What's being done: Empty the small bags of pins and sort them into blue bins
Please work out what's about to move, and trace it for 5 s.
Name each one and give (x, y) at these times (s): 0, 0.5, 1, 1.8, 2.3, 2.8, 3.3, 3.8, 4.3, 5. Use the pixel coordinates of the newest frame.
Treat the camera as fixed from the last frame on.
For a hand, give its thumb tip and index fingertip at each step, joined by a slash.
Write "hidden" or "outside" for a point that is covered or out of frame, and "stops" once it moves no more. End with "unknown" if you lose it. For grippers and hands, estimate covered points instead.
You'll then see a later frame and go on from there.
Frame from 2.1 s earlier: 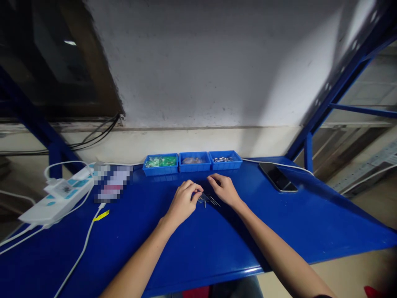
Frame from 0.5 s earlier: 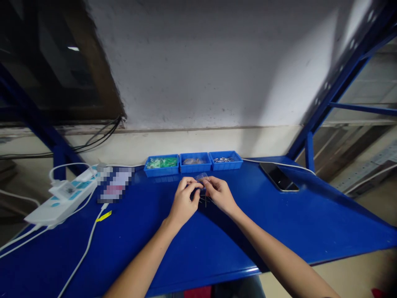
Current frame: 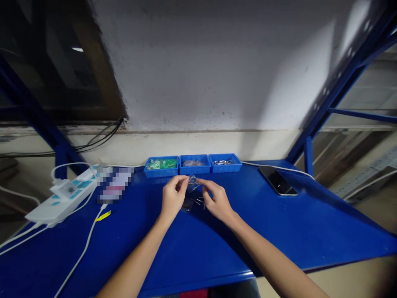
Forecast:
small clear plastic bag: (192, 182) (198, 160) hidden hidden hidden hidden hidden hidden hidden hidden
small clear plastic bag: (187, 204) (187, 204) (189, 202) (201, 184) (196, 184) (193, 184) (194, 182) (200, 179) (199, 180) (197, 175)
left hand: (188, 180)/(189, 180) (199, 172)/(198, 160) (185, 197)/(185, 199) (194, 192)/(194, 195) (192, 187)/(193, 195) (188, 186)/(188, 187) (189, 187)/(188, 190) (191, 187)/(190, 187) (188, 186)/(187, 190) (192, 189)/(188, 180)
right hand: (206, 192)/(197, 180) (221, 186)/(215, 180) (244, 173)/(252, 170) (207, 180)/(200, 198) (199, 196)/(192, 193) (255, 172)/(267, 173) (213, 178)/(211, 177) (202, 188)/(201, 183) (206, 188)/(203, 188) (206, 192)/(198, 186)

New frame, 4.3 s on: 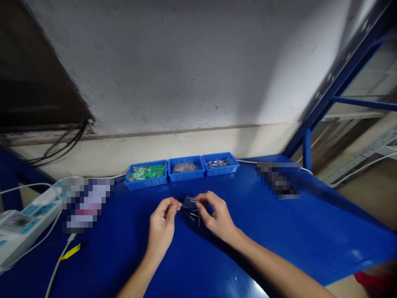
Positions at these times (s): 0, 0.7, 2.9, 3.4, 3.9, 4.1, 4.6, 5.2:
left hand: (178, 203)/(177, 205) (182, 207)/(178, 194) (181, 211)/(187, 202) (181, 211)/(188, 203) (180, 210)/(188, 202) (176, 205)/(181, 194) (175, 202)/(177, 194) (188, 211)/(188, 214)

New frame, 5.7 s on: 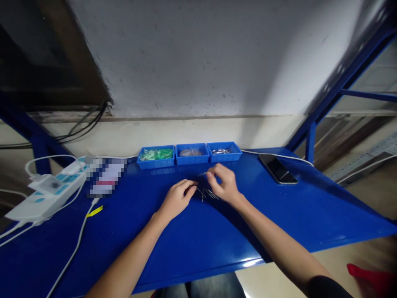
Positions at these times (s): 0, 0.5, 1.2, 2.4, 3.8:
thin metal pin: hidden (199, 187) (193, 181) (212, 164) hidden
left hand: (194, 187)/(198, 186) (193, 185)/(194, 189) (188, 181)/(190, 186) (207, 202)/(203, 195) (189, 181)/(189, 190)
right hand: (210, 172)/(208, 176) (207, 174)/(206, 171) (197, 183)/(197, 182) (219, 166)/(216, 168) (197, 191)/(196, 190)

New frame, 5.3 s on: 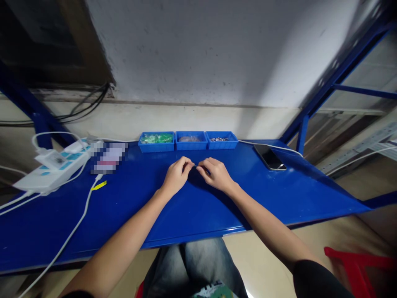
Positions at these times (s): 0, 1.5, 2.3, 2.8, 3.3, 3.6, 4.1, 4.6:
left hand: (191, 164)/(192, 167) (190, 166)/(192, 162) (191, 162)/(191, 170) (191, 162)/(190, 169) (193, 164)/(193, 164) (189, 163)/(190, 168) (192, 164)/(193, 172) (199, 172)/(200, 174)
right hand: (198, 168)/(199, 169) (195, 168)/(194, 161) (197, 166)/(196, 160) (199, 165)/(199, 164) (199, 163)/(202, 172) (198, 164)/(199, 165) (203, 163)/(203, 168) (219, 147)/(219, 146)

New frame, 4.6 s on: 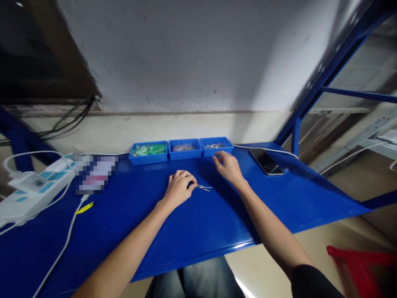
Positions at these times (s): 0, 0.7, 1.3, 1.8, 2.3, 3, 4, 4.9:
left hand: (195, 184)/(196, 186) (189, 177)/(190, 174) (189, 177)/(190, 179) (187, 175)/(188, 183) (184, 173)/(183, 180) (188, 175)/(190, 181) (181, 177)/(183, 179) (185, 177)/(186, 180)
right hand: (214, 156)/(214, 154) (197, 174)/(196, 176) (195, 179)/(194, 179) (194, 178)/(194, 178) (190, 181)/(191, 178) (198, 172)/(197, 176) (208, 169)/(208, 176) (191, 179)/(191, 179)

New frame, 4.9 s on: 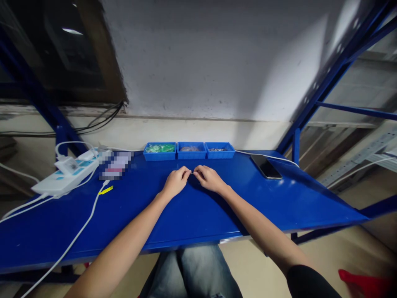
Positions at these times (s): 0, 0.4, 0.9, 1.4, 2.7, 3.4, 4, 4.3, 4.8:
blue bin of clear bags: (192, 150) (192, 150) (192, 150) (192, 150) (192, 150) (192, 150) (191, 150) (192, 156) (189, 165)
thin metal pin: (192, 173) (196, 165) hidden hidden hidden hidden hidden hidden hidden
thin metal pin: (204, 184) (204, 184) (206, 186) (191, 175) (192, 173) hidden hidden hidden hidden
left hand: (190, 172)/(190, 175) (188, 168)/(191, 176) (205, 186)/(205, 186) (190, 170)/(189, 179) (189, 166)/(189, 180) (196, 179)/(198, 183) (204, 160)/(202, 150) (197, 156)/(194, 163) (181, 165)/(177, 164)
right hand: (195, 174)/(195, 174) (203, 167)/(201, 169) (221, 153)/(227, 147) (195, 176)/(193, 169) (197, 172)/(197, 174) (244, 141)/(243, 136) (223, 151)/(221, 156) (231, 155)/(234, 154) (234, 155)/(234, 153)

